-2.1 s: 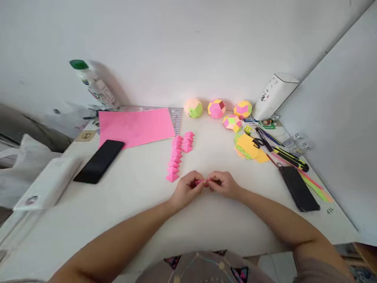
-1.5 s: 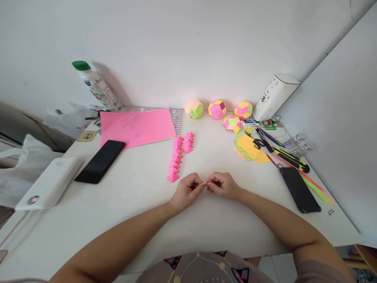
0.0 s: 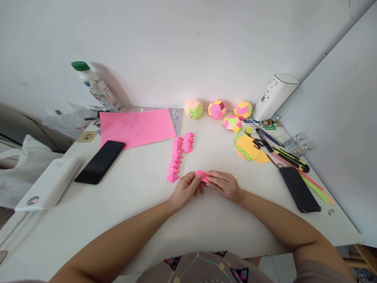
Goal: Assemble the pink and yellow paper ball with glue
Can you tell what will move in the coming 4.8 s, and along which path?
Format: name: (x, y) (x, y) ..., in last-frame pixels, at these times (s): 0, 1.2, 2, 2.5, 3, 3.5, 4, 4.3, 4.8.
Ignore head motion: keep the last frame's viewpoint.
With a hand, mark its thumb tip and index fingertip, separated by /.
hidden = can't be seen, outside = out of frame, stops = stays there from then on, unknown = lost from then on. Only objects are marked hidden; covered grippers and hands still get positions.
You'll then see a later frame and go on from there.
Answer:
small folded pink paper unit: (201, 176) (201, 176) (203, 187) (202, 184) (204, 181) (207, 181) (204, 182) (205, 182) (207, 180)
left hand: (202, 174)/(202, 184) (202, 176)/(203, 185) (204, 178)/(202, 188) (205, 178)/(202, 185) (205, 179)/(207, 184) (205, 184)/(210, 187) (204, 187)/(207, 181) (205, 187)/(206, 179) (207, 183)/(204, 188)
right hand: (210, 184)/(205, 180) (212, 182)/(206, 181) (208, 191)/(201, 186) (209, 186)/(204, 188) (209, 186)/(205, 186) (205, 183)/(208, 181) (206, 180)/(209, 180) (207, 180)/(210, 185) (208, 186)/(210, 187)

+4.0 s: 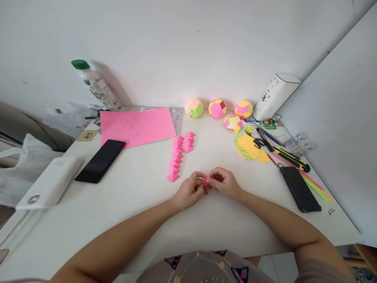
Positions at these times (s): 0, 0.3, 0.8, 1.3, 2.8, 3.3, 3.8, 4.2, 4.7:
left hand: (205, 187)/(207, 180) (205, 186)/(206, 179) (207, 182)/(204, 187) (204, 177)/(198, 184) (203, 181)/(206, 168) (204, 184)/(208, 172) (206, 181)/(206, 170) (206, 180)/(201, 184) (204, 176)/(200, 186)
right hand: (206, 180)/(209, 180) (208, 179)/(210, 184) (208, 185)/(210, 186) (211, 179)/(213, 176) (208, 182)/(209, 170) (211, 186)/(209, 185) (210, 178)/(209, 176) (210, 184)/(205, 176) (209, 185)/(206, 186)

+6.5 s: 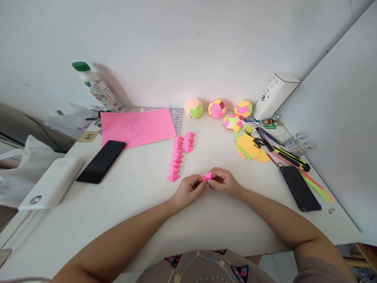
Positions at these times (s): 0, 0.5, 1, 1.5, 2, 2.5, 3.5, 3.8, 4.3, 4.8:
small folded pink paper unit: (207, 177) (208, 179) (208, 177) (207, 176) (209, 176) (207, 177) (191, 154) stops
left hand: (206, 182)/(204, 189) (207, 185)/(199, 191) (206, 183)/(202, 191) (204, 179)/(202, 177) (204, 175)/(206, 175) (203, 173)/(205, 180) (217, 211)/(218, 184) unknown
right hand: (208, 181)/(210, 184) (211, 186)/(210, 186) (209, 182)/(208, 175) (210, 179)/(209, 174) (211, 177)/(207, 175) (211, 175)/(209, 176) (195, 155)/(195, 155) (195, 152)/(194, 154) (227, 123)/(231, 117) (229, 130)/(234, 116)

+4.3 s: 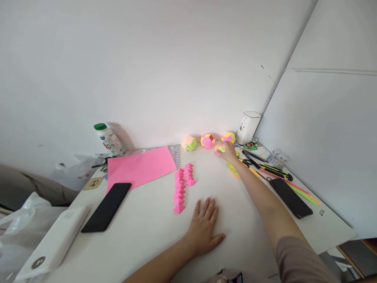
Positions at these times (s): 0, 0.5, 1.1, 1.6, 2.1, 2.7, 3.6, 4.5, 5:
unfinished pink and yellow paper ball: (221, 149) (220, 149) (218, 175) (212, 199) (218, 199) (200, 212) (196, 246) (182, 201) (183, 199)
bunch of folded pink paper units: (182, 186) (182, 186) (182, 186) (182, 186) (182, 186) (182, 186) (183, 180) (205, 183) (208, 185)
right hand: (217, 151)/(218, 146) (219, 156)/(220, 144) (223, 165)/(212, 174) (212, 188)/(202, 200) (209, 198)/(208, 216) (214, 193)/(222, 208) (180, 205)/(175, 189) (192, 185)/(191, 180) (194, 166)/(192, 165)

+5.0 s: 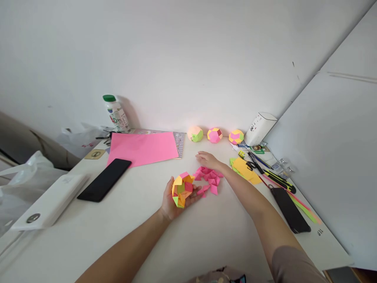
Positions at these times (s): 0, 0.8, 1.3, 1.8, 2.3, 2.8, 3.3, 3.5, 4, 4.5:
small glue bottle with yellow label: (240, 153) (240, 153) (240, 153) (240, 153) (238, 167) (236, 188) (242, 194) stops
translucent glue cap: (234, 146) (234, 146) (234, 146) (234, 146) (232, 157) (229, 175) (232, 185) stops
right hand: (197, 158)/(195, 157) (198, 198)/(194, 192) (201, 189)/(198, 186) (223, 166)/(220, 163) (228, 146)/(232, 144) (231, 175)/(227, 175) (273, 194)/(282, 185) (279, 204)/(286, 193) (275, 203)/(285, 193) (253, 190)/(255, 183)

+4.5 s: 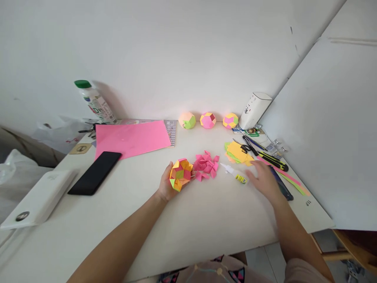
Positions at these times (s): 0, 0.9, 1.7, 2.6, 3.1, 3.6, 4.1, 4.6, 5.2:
small glue bottle with yellow label: (238, 176) (231, 169) (234, 171) (235, 173) (237, 175) (241, 172) (243, 170) (234, 169) (236, 168)
right hand: (248, 171)/(249, 164) (225, 169)/(228, 165) (227, 168)/(234, 173) (229, 172)/(228, 166) (229, 176)/(229, 168) (232, 171)/(236, 159) (245, 163)/(246, 158) (230, 172)/(230, 163) (231, 170)/(232, 162)

